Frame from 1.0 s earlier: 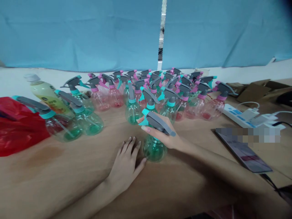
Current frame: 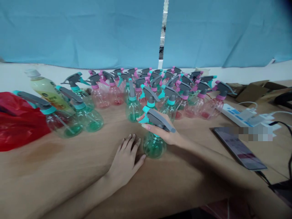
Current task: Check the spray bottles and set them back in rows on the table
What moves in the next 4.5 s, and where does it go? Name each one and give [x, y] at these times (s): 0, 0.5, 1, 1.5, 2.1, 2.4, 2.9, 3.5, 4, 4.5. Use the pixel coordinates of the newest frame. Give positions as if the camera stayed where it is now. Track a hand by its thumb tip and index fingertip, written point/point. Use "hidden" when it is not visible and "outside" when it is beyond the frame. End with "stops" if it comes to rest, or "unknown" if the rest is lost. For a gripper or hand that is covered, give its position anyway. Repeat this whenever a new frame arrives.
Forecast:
right hand: [144, 127]/[140, 121] [144, 127]/[145, 125] [144, 128]/[141, 121] [144, 129]/[141, 120] [144, 130]/[140, 120] [146, 127]/[147, 129] [145, 128]/[140, 123] [145, 128]/[140, 123] [145, 127]/[144, 126] [144, 129]/[141, 126]

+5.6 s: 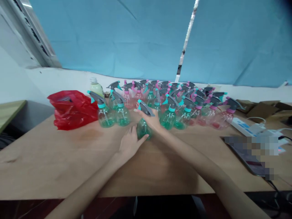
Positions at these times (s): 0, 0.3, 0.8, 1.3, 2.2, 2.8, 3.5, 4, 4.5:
green spray bottle with grey and teal trigger: [145, 123] [141, 117] [137, 112] [137, 109] stops
green spray bottle with grey and teal trigger: [158, 108] [158, 108] [158, 108] [158, 108] [157, 123] [157, 138] [188, 143] [197, 138] [182, 131]
left hand: [146, 135]/[137, 126] [142, 125]/[133, 120] [138, 146]/[136, 137] [139, 148]/[137, 139] [138, 146]/[138, 139] [166, 135]/[154, 119] [199, 151]/[189, 135] [187, 155]/[181, 136] [170, 148]/[168, 137]
right hand: [137, 110]/[140, 114] [135, 115]/[141, 111] [133, 109]/[138, 106] [142, 109]/[146, 105] unknown

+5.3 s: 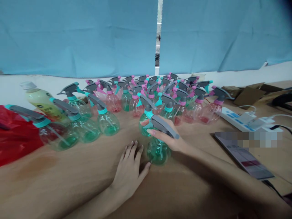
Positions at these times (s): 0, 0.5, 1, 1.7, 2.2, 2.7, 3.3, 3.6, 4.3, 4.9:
right hand: [149, 133]/[146, 127] [151, 133]/[144, 124] [151, 136]/[144, 126] [150, 131]/[146, 126] [150, 132]/[146, 122] [150, 132]/[147, 126] [151, 131]/[150, 133] [151, 135]/[148, 135] [150, 134]/[147, 129] [151, 134]/[147, 130]

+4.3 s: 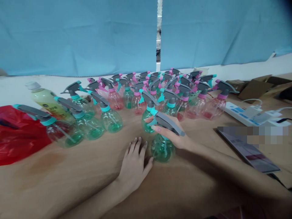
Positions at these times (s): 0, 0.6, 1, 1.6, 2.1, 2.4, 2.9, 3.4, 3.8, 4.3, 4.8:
right hand: [153, 129]/[150, 125] [154, 129]/[150, 126] [153, 128]/[151, 128] [154, 128]/[149, 124] [154, 129]/[150, 125] [154, 129]/[150, 124] [154, 128]/[150, 125] [154, 127]/[152, 128] [154, 129]/[150, 127] [153, 133]/[149, 121] [161, 151]/[163, 128]

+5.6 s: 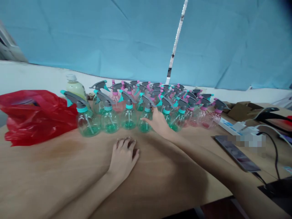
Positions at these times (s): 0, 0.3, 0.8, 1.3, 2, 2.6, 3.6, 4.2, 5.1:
green spray bottle with grey and teal trigger: [165, 117] [165, 117] [165, 117] [165, 117] [172, 131] [192, 148] [190, 131] [186, 130] [188, 131]
left hand: [137, 149]/[136, 142] [136, 149]/[136, 142] [136, 149]/[135, 142] [136, 149]/[135, 142] [155, 159]/[152, 141] [190, 165]/[179, 140] [168, 157]/[164, 137] [167, 154]/[163, 139] unknown
right hand: [143, 118]/[150, 108] [143, 115]/[150, 105] [144, 118]/[153, 107] [169, 118]/[173, 115] [168, 136]/[173, 126] [196, 142]/[189, 126] [184, 121]/[180, 120] [182, 120]/[177, 120] [182, 119]/[179, 123]

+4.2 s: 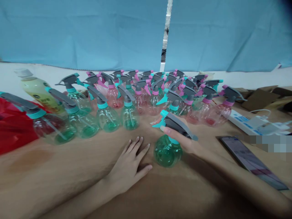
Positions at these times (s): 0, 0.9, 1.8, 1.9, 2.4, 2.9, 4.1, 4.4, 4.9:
green spray bottle with grey and teal trigger: [169, 144] [173, 145] stops
right hand: [162, 129]/[158, 127] [163, 127]/[161, 130] [164, 129]/[159, 124] [163, 129]/[159, 124] [165, 127]/[163, 131] [164, 129]/[159, 127] [163, 129]/[161, 130] [164, 130]/[159, 126] [163, 131]/[159, 126]

